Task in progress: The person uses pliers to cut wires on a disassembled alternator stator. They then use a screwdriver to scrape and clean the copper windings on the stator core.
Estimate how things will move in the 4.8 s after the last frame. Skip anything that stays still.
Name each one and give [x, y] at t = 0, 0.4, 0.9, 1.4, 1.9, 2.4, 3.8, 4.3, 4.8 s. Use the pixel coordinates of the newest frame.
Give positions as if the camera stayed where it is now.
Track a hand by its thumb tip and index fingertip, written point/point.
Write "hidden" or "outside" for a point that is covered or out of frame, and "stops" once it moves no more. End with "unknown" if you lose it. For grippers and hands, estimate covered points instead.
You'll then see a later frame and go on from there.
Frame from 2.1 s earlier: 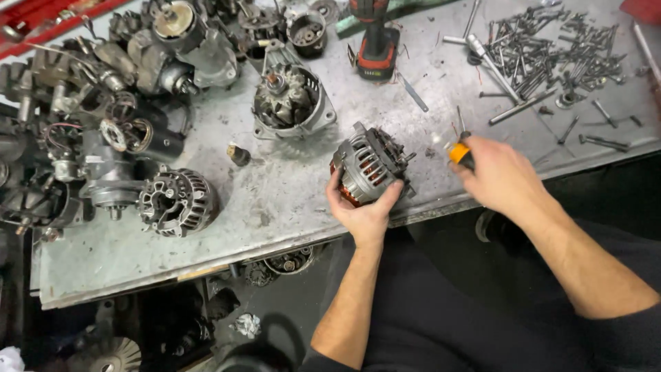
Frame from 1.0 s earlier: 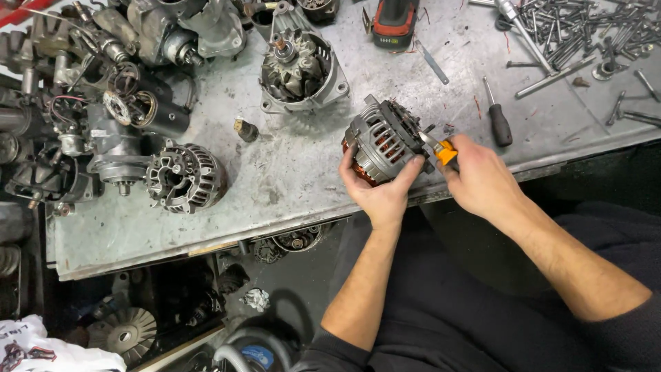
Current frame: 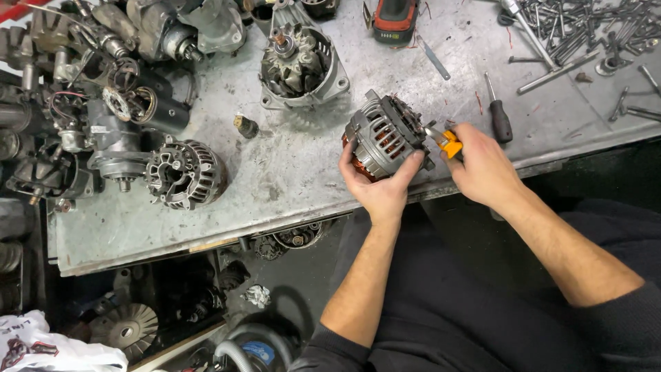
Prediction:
orange-handled cutting pliers: [448, 144] [444, 143] [447, 145] [444, 146] [442, 148] [445, 151] [460, 134] [453, 135] [456, 138]
slotted alternator rear housing with black rectifier: [388, 134] [387, 134] [387, 135] [387, 136] [387, 135] [389, 134] [385, 150] stops
left hand: [417, 156]/[355, 139] [416, 155]/[354, 139] [414, 156]/[354, 139] [416, 157]/[356, 138] [417, 156]/[356, 137] [417, 158]/[356, 138] [330, 153]/[361, 140] stops
right hand: [443, 157]/[454, 141] [447, 159]/[457, 141] [440, 158]/[453, 140] [441, 162]/[451, 144] [434, 163]/[449, 146] [436, 160]/[452, 149] [474, 152]/[472, 130] [474, 150]/[468, 129] [472, 150]/[473, 132]

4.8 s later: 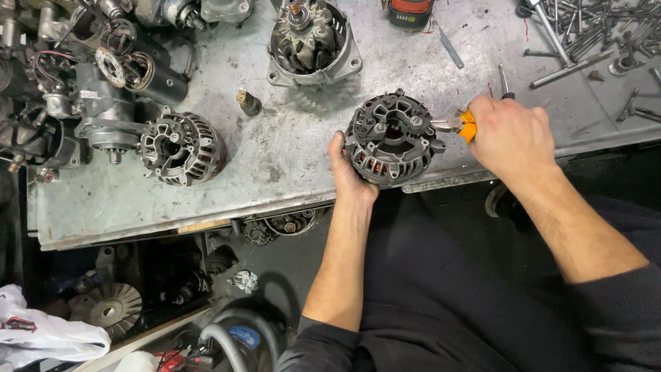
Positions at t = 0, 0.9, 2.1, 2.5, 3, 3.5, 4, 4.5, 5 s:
orange-handled cutting pliers: [465, 125] [459, 106] [453, 114] [455, 117] [472, 111] [488, 130] hidden hidden hidden
slotted alternator rear housing with black rectifier: [393, 135] [394, 136] [395, 135] [395, 134] [393, 136] [394, 140] [458, 174] [489, 160] [483, 165]
left hand: [338, 133]/[366, 122] [337, 133]/[367, 124] [338, 132]/[366, 122] [339, 131]/[368, 122] [337, 134]/[364, 125] [337, 148]/[374, 124] [390, 157]/[461, 151] [396, 183]/[459, 147] [390, 177]/[471, 152]
right hand: [481, 138]/[484, 119] [484, 120]/[476, 93] [479, 127]/[473, 100] [468, 127]/[471, 112] [479, 131]/[495, 102] [448, 116]/[468, 95] [528, 269]/[513, 207] [609, 245]/[552, 181] [619, 242]/[540, 176]

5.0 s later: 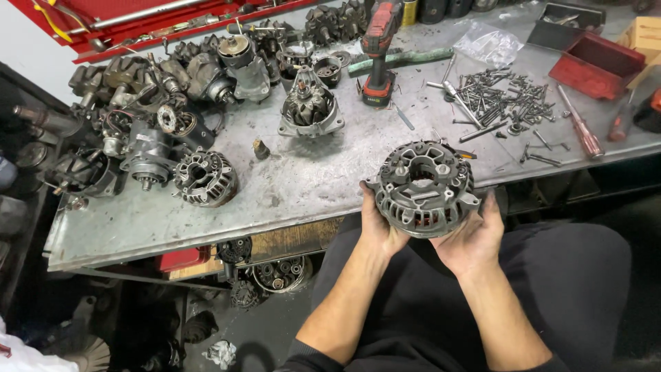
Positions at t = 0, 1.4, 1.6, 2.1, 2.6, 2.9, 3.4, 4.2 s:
slotted alternator rear housing with black rectifier: [423, 186] [411, 177] [361, 165] [328, 182] [337, 165] stops
stator ring with copper windings: hidden [441, 204] [438, 204] [446, 200] [521, 203] [532, 204] [538, 208] [539, 200]
left hand: [359, 182]/[411, 170] [373, 182]/[374, 183] [335, 176]/[347, 167] [318, 184]/[298, 186] [382, 171]/[369, 160] [499, 174]/[504, 160] [509, 174]/[512, 162] [514, 176]/[515, 167]
right hand: [488, 199]/[448, 175] [478, 187]/[455, 173] [483, 189]/[457, 177] [501, 194]/[462, 176] [611, 217]/[563, 207] [619, 221]/[567, 210] [587, 222]/[566, 209] [587, 207]/[596, 201]

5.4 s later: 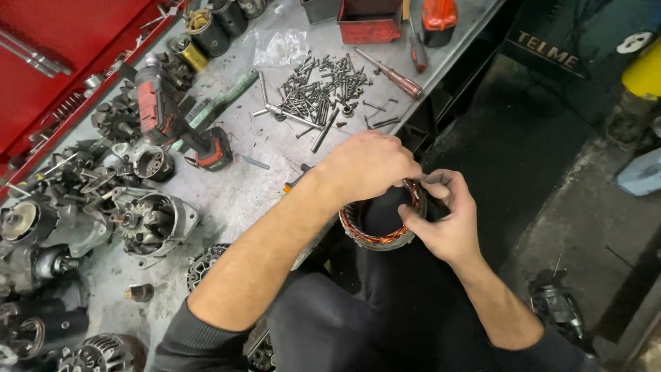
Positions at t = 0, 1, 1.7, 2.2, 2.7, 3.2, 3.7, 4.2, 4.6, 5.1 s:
stator ring with copper windings: [382, 212] [384, 211] [387, 213] [396, 211] [400, 240] [341, 277] [339, 259] [345, 254] [342, 227] [439, 249]
thin flat grey scraping blade: [253, 162] [253, 162] [253, 162] [253, 162] [253, 162] [253, 162] [239, 164] [247, 158] hidden hidden
left hand: [400, 179]/[410, 179] [400, 174]/[396, 169] [391, 196]/[382, 174] [416, 236]/[388, 232] [380, 246]/[367, 230] [315, 268]/[316, 289] [316, 276]/[320, 286] [319, 259]/[323, 276] [327, 207]/[333, 225] [452, 242]/[447, 220]
right hand: [403, 210]/[428, 182] [405, 208]/[416, 178] [401, 215]/[413, 177] [486, 250]/[460, 188] [433, 236]/[443, 200] [301, 156]/[301, 136] [252, 174]/[261, 162] [260, 167]/[266, 158] [459, 112]/[444, 121] [523, 208]/[518, 198]

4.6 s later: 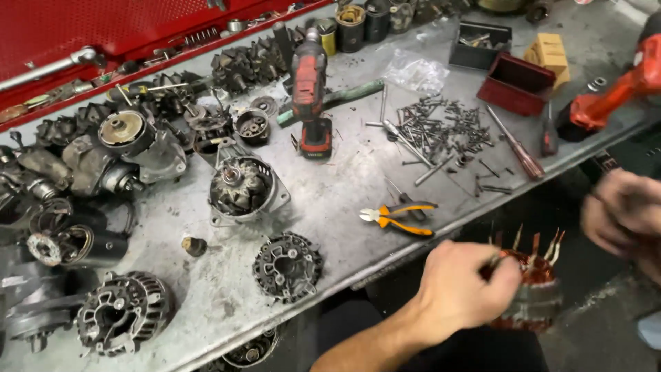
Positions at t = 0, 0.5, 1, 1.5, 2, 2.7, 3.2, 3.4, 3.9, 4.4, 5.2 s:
stator ring with copper windings: [519, 288] [614, 345] [630, 341] [631, 339] [617, 336] [598, 316] [588, 311] [607, 324] [578, 307] [555, 305] [561, 304]
thin flat grey scraping blade: hidden hidden hidden [654, 262] [653, 273] [652, 277] [652, 280] [641, 281] hidden hidden hidden
left hand: [513, 263]/[497, 278] [640, 345]/[627, 319] [651, 330]/[625, 311] [649, 323]/[622, 307] outside/[659, 317] [641, 323]/[624, 320] [643, 316]/[614, 314] [653, 325]/[636, 309] [642, 329]/[615, 333] [629, 327]/[592, 331] [625, 319]/[590, 327]
right hand: [644, 213]/[619, 214] [654, 320]/[642, 305] [651, 290]/[630, 286] [641, 279]/[625, 282] outside/[645, 275] outside outside/[646, 306] outside/[644, 302] outside [650, 319]/outside [646, 307]/outside

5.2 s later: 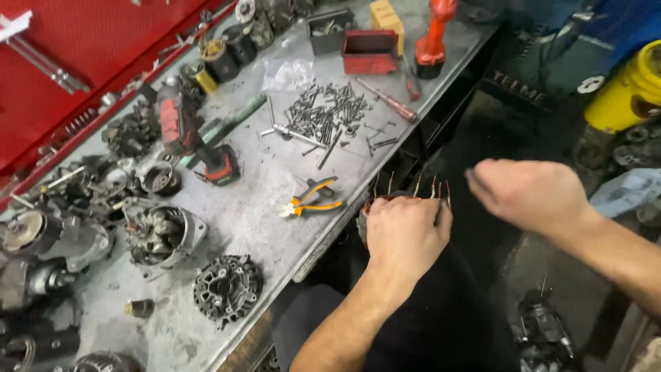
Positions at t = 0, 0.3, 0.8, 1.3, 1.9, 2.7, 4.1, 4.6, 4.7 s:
stator ring with copper windings: [405, 213] [404, 217] [407, 209] [416, 218] [402, 227] [396, 223] [402, 231] [402, 235] [405, 229]
left hand: [447, 204]/[432, 222] [448, 207]/[431, 224] [450, 205]/[433, 223] [430, 201]/[414, 214] [402, 209]/[402, 205] [399, 212]/[399, 208] [405, 217]/[403, 216] [410, 221]/[407, 221] [418, 221]/[414, 224]
right hand: [468, 188]/[493, 192] [463, 205]/[488, 210] [468, 197]/[493, 199] [447, 188]/[466, 190] [421, 197]/[441, 201] [421, 192]/[448, 200] [422, 205]/[449, 209] [429, 208]/[458, 209] [430, 204]/[460, 205]

